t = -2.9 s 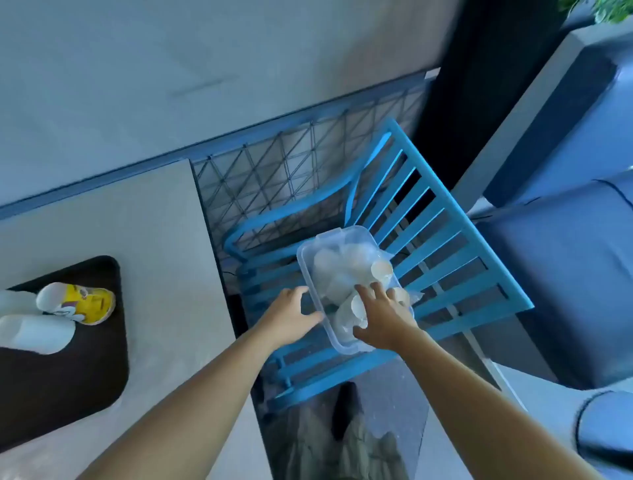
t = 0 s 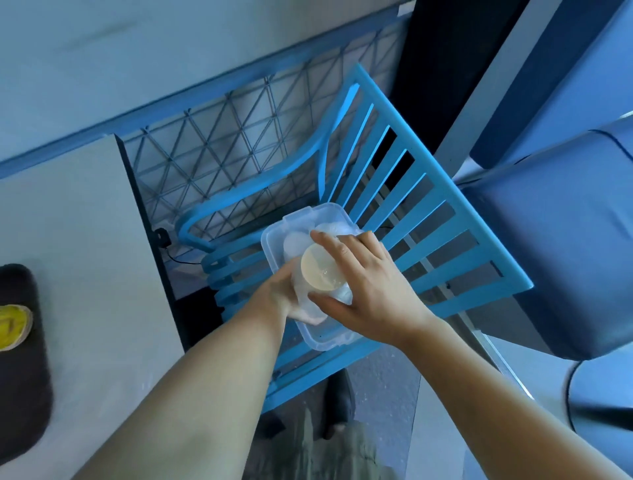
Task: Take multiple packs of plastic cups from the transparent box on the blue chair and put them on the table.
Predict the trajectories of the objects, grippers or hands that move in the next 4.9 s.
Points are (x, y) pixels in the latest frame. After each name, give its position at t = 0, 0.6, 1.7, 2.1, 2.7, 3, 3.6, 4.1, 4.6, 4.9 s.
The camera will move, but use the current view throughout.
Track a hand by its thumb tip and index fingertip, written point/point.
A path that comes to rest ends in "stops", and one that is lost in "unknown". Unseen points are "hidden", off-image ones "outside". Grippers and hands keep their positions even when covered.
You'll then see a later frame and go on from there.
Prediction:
wide sleeve of white paper cups: (318, 280) (211, 186) outside outside outside outside stops
sleeve of yellow printed paper cups: (356, 330) (356, 330) (356, 330) (356, 330) (356, 330) (356, 330) (356, 330) (356, 330) (361, 294) (366, 298)
left hand: (327, 273)/(332, 272) (177, 236)/(204, 241) outside outside outside outside (28, 227)/outside (311, 291)/(282, 260) (333, 293)/(336, 298) (329, 279)/(335, 290)
right hand: (312, 288)/(320, 232) (64, 141)/outside outside outside outside outside (158, 226)/(160, 184) (358, 287)/(379, 253) (362, 301)/(373, 277) (373, 310)/(388, 281)

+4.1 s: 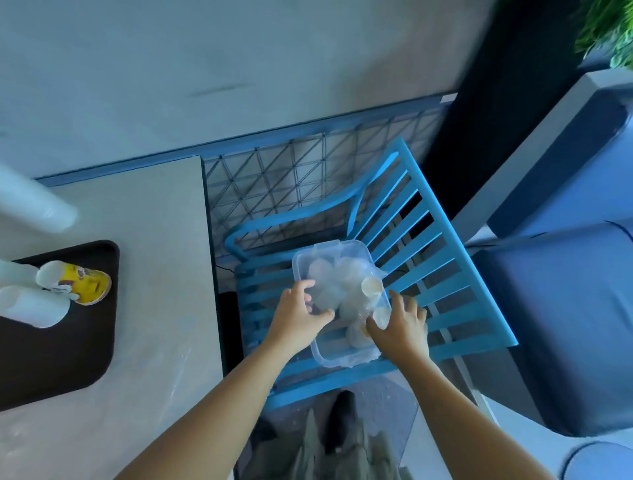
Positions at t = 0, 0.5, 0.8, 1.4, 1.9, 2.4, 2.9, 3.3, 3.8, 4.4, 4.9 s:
sleeve of yellow printed paper cups: (364, 330) (370, 326) (374, 333) (344, 271) (241, 158) (114, 117) (89, 144) (82, 159) (73, 163) (61, 175) (61, 175)
left hand: (333, 310)/(315, 281) (346, 320)/(348, 324) (345, 307)/(348, 318) (331, 274)/(329, 283) (227, 227)/(232, 202) (64, 168)/(62, 150) (10, 171)/(11, 157) outside/(10, 148) (1, 163)/(4, 164) (245, 226)/(242, 214) (343, 290)/(330, 276)
right hand: (370, 317)/(392, 293) (370, 331)/(383, 313) (379, 340)/(396, 318) (344, 262)/(369, 226) (201, 139)/(237, 40) (23, 114)/(67, 74) outside/(30, 110) outside/(19, 128) (59, 175)/(71, 130) (293, 231)/(297, 208) (358, 299)/(370, 271)

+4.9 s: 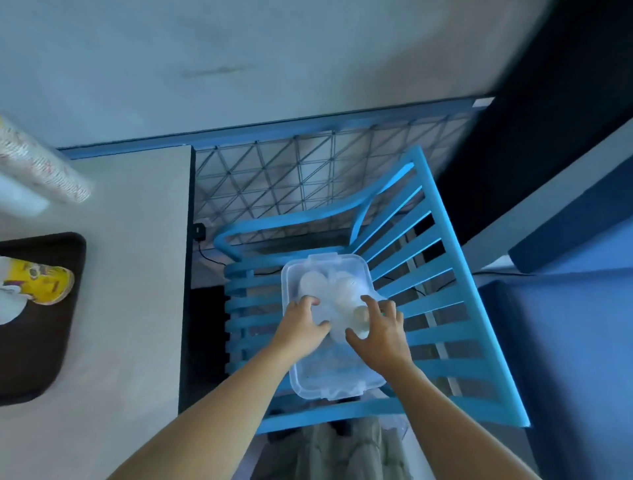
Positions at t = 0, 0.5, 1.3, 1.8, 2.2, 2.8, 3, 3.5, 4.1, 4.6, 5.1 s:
slim sleeve of white paper cups: (357, 318) (355, 331) (347, 257) (255, 174) (116, 145) (113, 153) (112, 151) (114, 147) (92, 156) stops
left hand: (329, 320)/(318, 299) (338, 346)/(324, 320) (360, 314)/(347, 281) (278, 254)/(257, 225) (145, 200)/(103, 170) (110, 177)/(81, 168) (113, 171)/(84, 166) (117, 161)/(83, 154) (175, 204)/(136, 194) (330, 315)/(317, 303) (329, 331)/(320, 325)
right hand: (346, 331)/(364, 299) (360, 338)/(370, 308) (357, 269)/(379, 202) (216, 147)/(270, 10) outside (10, 121)/(37, 70) (18, 127)/(41, 95) (27, 133)/(42, 84) (202, 183)/(219, 148) (353, 339)/(362, 317) (328, 345)/(353, 326)

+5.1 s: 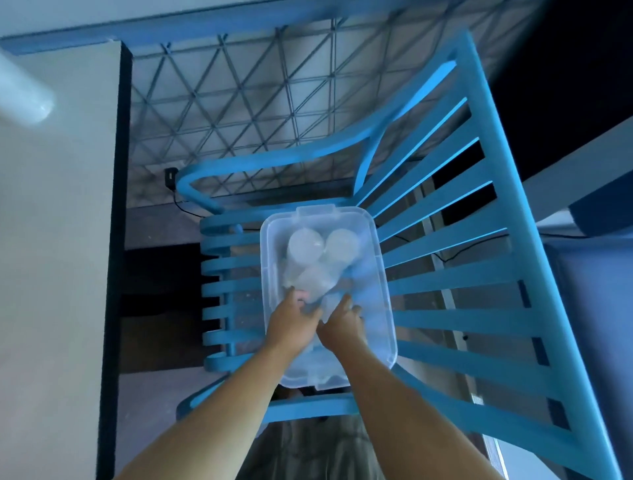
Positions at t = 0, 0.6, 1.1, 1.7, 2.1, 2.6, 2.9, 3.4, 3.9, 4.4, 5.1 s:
pack of clear plastic cups: (331, 305) (332, 305) (311, 279) (270, 260) (273, 255) (274, 259) (263, 244) (65, 155) (11, 172) (16, 170) (15, 178)
pack of clear plastic cups: (315, 280) (315, 280) (315, 280) (315, 280) (322, 275) (331, 285) (342, 290) (156, 130) (84, 131) (64, 120) (61, 119)
left hand: (319, 305)/(309, 295) (326, 303)/(318, 304) (336, 272)/(321, 282) (274, 256)/(235, 219) (277, 251)/(244, 216) (281, 257)/(255, 227) (265, 241)/(232, 207) (29, 125)/outside outside outside (210, 188)/(195, 164)
right hand: (319, 318)/(351, 295) (325, 316)/(352, 288) (316, 314)/(326, 278) (317, 284)/(340, 269) (290, 269)/(329, 270) (315, 278)/(331, 279) (330, 294)/(348, 277) (85, 115)/(123, 65) (72, 135)/outside (46, 141)/outside (321, 222)/(325, 198)

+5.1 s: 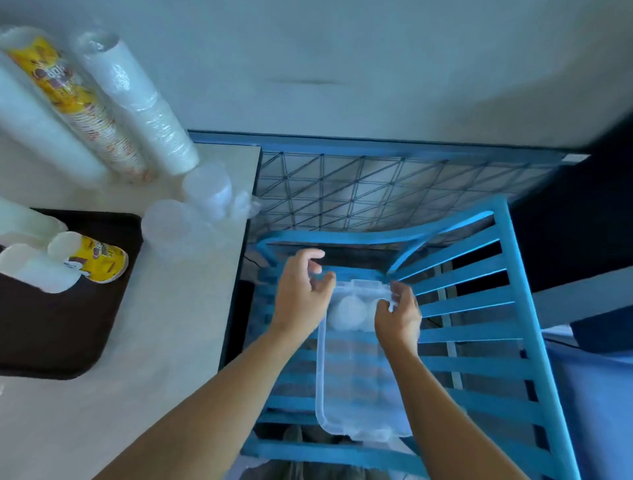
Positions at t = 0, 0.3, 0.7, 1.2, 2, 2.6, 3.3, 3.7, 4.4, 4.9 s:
pack of clear plastic cups: (348, 313) (348, 313) (348, 313) (350, 311) (352, 307) (360, 261) (160, 172) (91, 146) (144, 174) (143, 170)
pack of clear plastic cups: (375, 314) (375, 314) (378, 313) (382, 311) (386, 307) (424, 272) (258, 162) (228, 126) (223, 138) (219, 140)
left hand: (330, 273)/(322, 255) (369, 322)/(346, 305) (366, 328)/(348, 292) (368, 325)/(339, 298) (377, 320)/(348, 303) (394, 292)/(361, 254) (198, 196)/(149, 172) (128, 163)/(89, 155) (168, 194)/(137, 177) (169, 185)/(134, 168)
right hand: (387, 304)/(391, 286) (384, 348)/(394, 326) (363, 332)/(381, 303) (378, 333)/(377, 298) (379, 322)/(396, 292) (396, 293)/(423, 261) (226, 157)/(276, 147) (204, 129)/(241, 129) (206, 159)/(249, 130) (206, 163)/(252, 137)

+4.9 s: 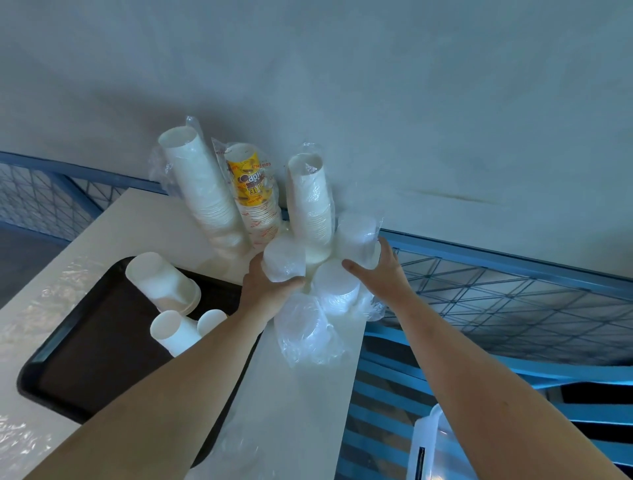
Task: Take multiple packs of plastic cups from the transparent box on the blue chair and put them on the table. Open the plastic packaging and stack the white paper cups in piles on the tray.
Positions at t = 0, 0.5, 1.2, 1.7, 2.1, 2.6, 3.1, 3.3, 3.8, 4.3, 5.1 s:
wide sleeve of white paper cups: (202, 190) (202, 190) (202, 190) (202, 190) (202, 190) (202, 190) (209, 184) (207, 183) (199, 189) (127, 166) (39, 297)
left hand: (309, 279)/(273, 252) (283, 305)/(223, 263) outside outside outside outside/(11, 182) (168, 222)/(173, 187) (184, 239)/(184, 203) (188, 248)/(188, 217) (120, 241)/(120, 204) (35, 369)/(48, 319)
right hand: (343, 260)/(383, 236) (327, 311)/(369, 266) outside/(171, 460) outside outside/(63, 301) (123, 236)/(176, 218) (167, 209)/(213, 193) (171, 207)/(207, 200) (147, 199)/(190, 189) (30, 179)/(113, 157) outside/(2, 281)

